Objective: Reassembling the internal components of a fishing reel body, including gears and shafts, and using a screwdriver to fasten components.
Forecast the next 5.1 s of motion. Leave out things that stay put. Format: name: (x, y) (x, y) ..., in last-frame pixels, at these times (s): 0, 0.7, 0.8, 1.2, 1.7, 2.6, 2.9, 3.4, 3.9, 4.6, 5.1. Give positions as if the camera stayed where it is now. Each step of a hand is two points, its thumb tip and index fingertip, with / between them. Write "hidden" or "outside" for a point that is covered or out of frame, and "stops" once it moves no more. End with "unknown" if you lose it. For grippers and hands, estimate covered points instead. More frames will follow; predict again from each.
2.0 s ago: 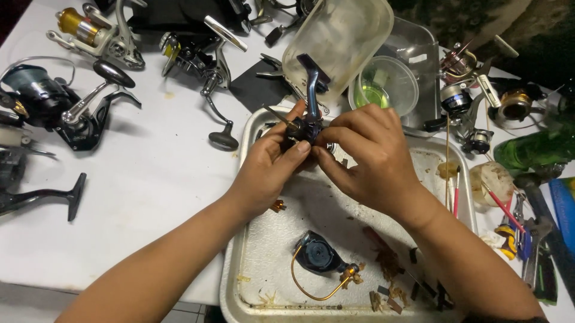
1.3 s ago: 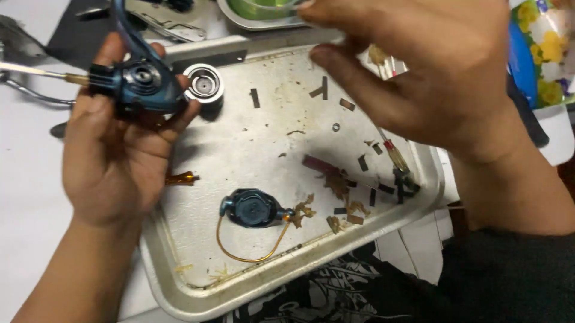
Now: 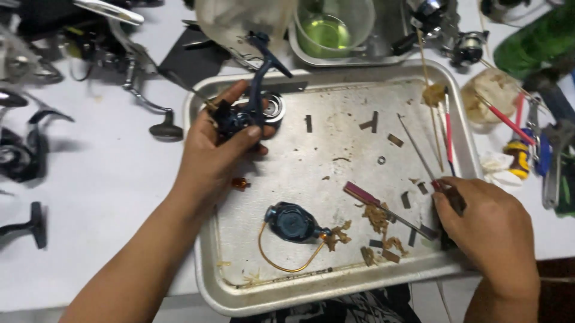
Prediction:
dark blue fishing reel body: (243, 115) (230, 123) (230, 124) (229, 125) (230, 125) (232, 126) (244, 120) (277, 76) (268, 96) (262, 112) (266, 115)
long screwdriver with red and clear handle: (432, 176) (422, 175) (387, 177) (347, 173) (340, 172) (340, 171) (359, 160) (388, 118) (376, 130) (370, 137) (373, 138)
left hand: (259, 130)/(243, 86) (259, 131)/(239, 90) (259, 129)/(239, 92) (260, 133)/(244, 98) (260, 133)/(245, 100) (265, 133)/(247, 99) (274, 127)/(259, 85) (306, 83)/(281, 22) (295, 103)/(273, 55) (287, 119)/(267, 75) (291, 125)/(272, 78)
right hand: (440, 196)/(446, 185) (444, 204)/(443, 176) (412, 196)/(416, 177) (375, 183)/(369, 176) (368, 181)/(361, 177) (364, 189)/(360, 178) (395, 188)/(384, 163) (415, 149)/(422, 122) (402, 154)/(408, 131) (391, 152)/(402, 134) (393, 148)/(400, 136)

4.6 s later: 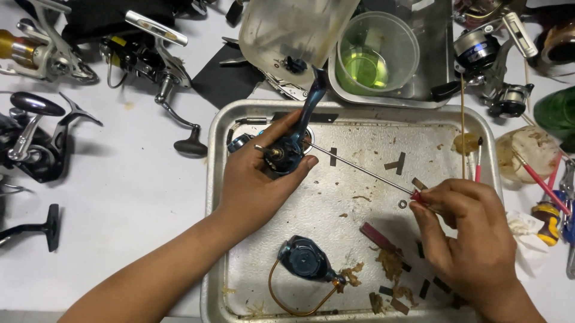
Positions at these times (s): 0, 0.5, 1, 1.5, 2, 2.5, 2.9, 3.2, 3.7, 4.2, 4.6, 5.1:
dark blue fishing reel body: (287, 151) (291, 154) (292, 157) (290, 160) (294, 167) (294, 170) (294, 172) (293, 173) (291, 172) (290, 170) (293, 174) (278, 141)
long screwdriver with red and clear handle: (395, 187) (398, 190) (397, 193) (391, 198) (386, 201) (380, 203) (379, 202) (380, 202) (378, 204) (377, 203) (381, 208) (392, 211)
left hand: (313, 161)/(298, 114) (316, 167)/(303, 118) (316, 169)/(304, 119) (317, 171)/(304, 121) (321, 180)/(309, 129) (322, 183)/(308, 132) (321, 183)/(310, 133) (321, 183)/(309, 135) (320, 183)/(308, 132) (320, 181)/(306, 131) (322, 185)/(311, 136) (300, 152)/(295, 117)
right hand: (416, 206)/(430, 191) (419, 204)/(428, 193) (418, 206)/(427, 192) (403, 215)/(406, 201) (399, 220)/(392, 194) (392, 220)/(383, 196) (393, 221)/(381, 193) (390, 212)/(373, 200) (383, 219)/(376, 200) (384, 209)/(376, 195) (383, 216)/(376, 202) (407, 225)/(388, 207)

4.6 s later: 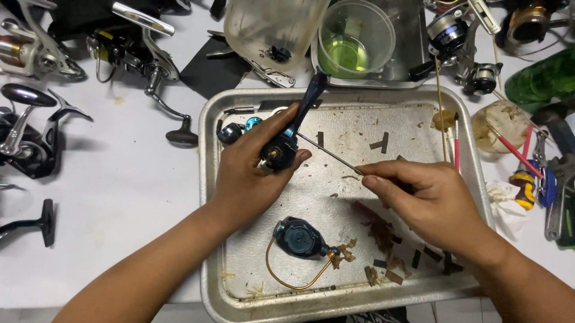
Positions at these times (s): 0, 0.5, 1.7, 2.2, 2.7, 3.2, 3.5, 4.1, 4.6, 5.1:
dark blue fishing reel body: (281, 147) (265, 120) (280, 128) (281, 129) (278, 130) (278, 130) (276, 129) (279, 130) (274, 132) (273, 128)
long screwdriver with red and clear handle: (367, 177) (375, 176) (375, 169) (370, 171) (371, 181) (388, 164) (392, 161) (390, 161) (381, 170) (376, 182)
left hand: (309, 157)/(295, 109) (286, 126)/(280, 97) (300, 153)/(289, 100) (301, 153)/(289, 98) (299, 151)/(281, 93) (300, 151)/(283, 95) (299, 149)/(282, 94) (303, 151)/(285, 97) (297, 147)/(280, 94) (292, 142)/(271, 96)
right hand: (368, 184)/(362, 172) (389, 187)/(371, 173) (388, 174)/(381, 168) (383, 175)/(377, 171) (388, 197)/(380, 185) (394, 175)/(402, 154) (411, 167)/(411, 156) (412, 177)/(411, 152) (401, 182)/(387, 162) (392, 193)/(379, 183)

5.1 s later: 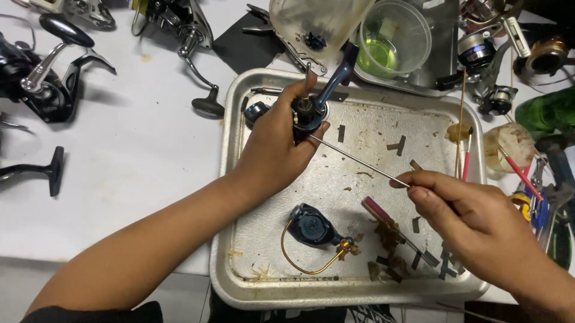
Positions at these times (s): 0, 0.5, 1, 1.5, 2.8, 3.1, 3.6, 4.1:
dark blue fishing reel body: (310, 113) (310, 133) (305, 117) stops
long screwdriver with red and clear handle: (400, 182) (398, 191) (379, 188) (378, 189) (369, 178) stops
left hand: (327, 130)/(314, 81) (343, 141)/(338, 79) (332, 128)/(317, 75) (328, 125)/(317, 88) (326, 124)/(315, 90) (325, 124)/(315, 97) (328, 127)/(315, 104) (327, 125)/(312, 102)
right hand: (417, 194)/(401, 184) (432, 201)/(401, 185) (381, 210)/(374, 187) (398, 197)/(372, 180) (375, 194)/(368, 174) (378, 185)/(365, 178) (375, 191)/(365, 172) (367, 189)/(356, 167)

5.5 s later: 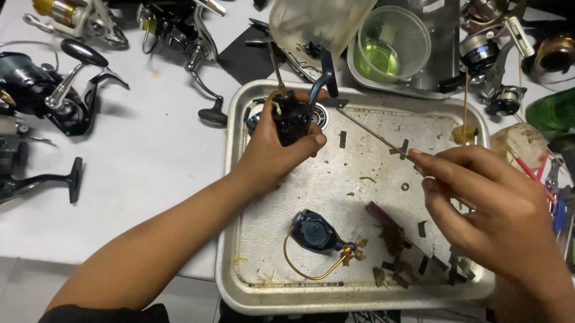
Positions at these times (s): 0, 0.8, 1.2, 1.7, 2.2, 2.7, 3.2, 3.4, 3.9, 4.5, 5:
dark blue fishing reel body: (294, 115) (302, 115) (304, 117) (305, 117) (302, 111) (298, 109) (296, 108) (294, 109) (293, 110) (287, 105) (282, 103)
long screwdriver with red and clear handle: (411, 159) (435, 154) (434, 155) (431, 156) (414, 162) (405, 161) (397, 166) (396, 161) (392, 164) (375, 169) (361, 164)
left hand: (322, 139)/(307, 104) (310, 150)/(315, 100) (314, 151)/(318, 102) (314, 152)/(320, 104) (311, 140)/(313, 97) (308, 138)/(308, 96) (308, 134)/(307, 96) (310, 135)/(305, 98) (307, 133)/(302, 97) (303, 131)/(297, 91) (294, 132)/(294, 90)
right hand: (431, 181)/(416, 158) (505, 169)/(526, 152) (500, 166)/(520, 154) (495, 166)/(517, 155) (465, 163)/(465, 163) (440, 164)/(446, 165) (419, 169)/(432, 177) (419, 175)/(442, 157) (405, 181)/(419, 154) (387, 183)/(388, 168) (377, 183)/(367, 162)

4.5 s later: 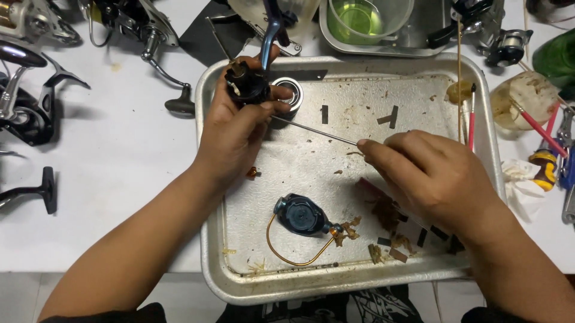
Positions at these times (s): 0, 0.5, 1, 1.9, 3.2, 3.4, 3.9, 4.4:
dark blue fishing reel body: (250, 84) (243, 83) (246, 87) (244, 92) (249, 112) (243, 103) (250, 95) (259, 105)
long screwdriver with red and clear handle: (355, 144) (339, 141) (341, 152) (336, 152) (334, 163) (333, 160) (372, 140) (362, 145)
left hand: (273, 111)/(258, 67) (262, 113)/(253, 66) (265, 123)/(257, 74) (261, 122)/(255, 78) (270, 134)/(259, 97) (261, 132)/(253, 88) (285, 107)/(264, 85) (294, 117)/(274, 94)
right hand: (369, 158)/(368, 141) (359, 159)/(345, 137) (359, 155)/(331, 148) (341, 165)/(327, 146) (342, 168)/(323, 156) (341, 166)/(324, 151) (381, 151)/(379, 140) (373, 157)/(371, 146)

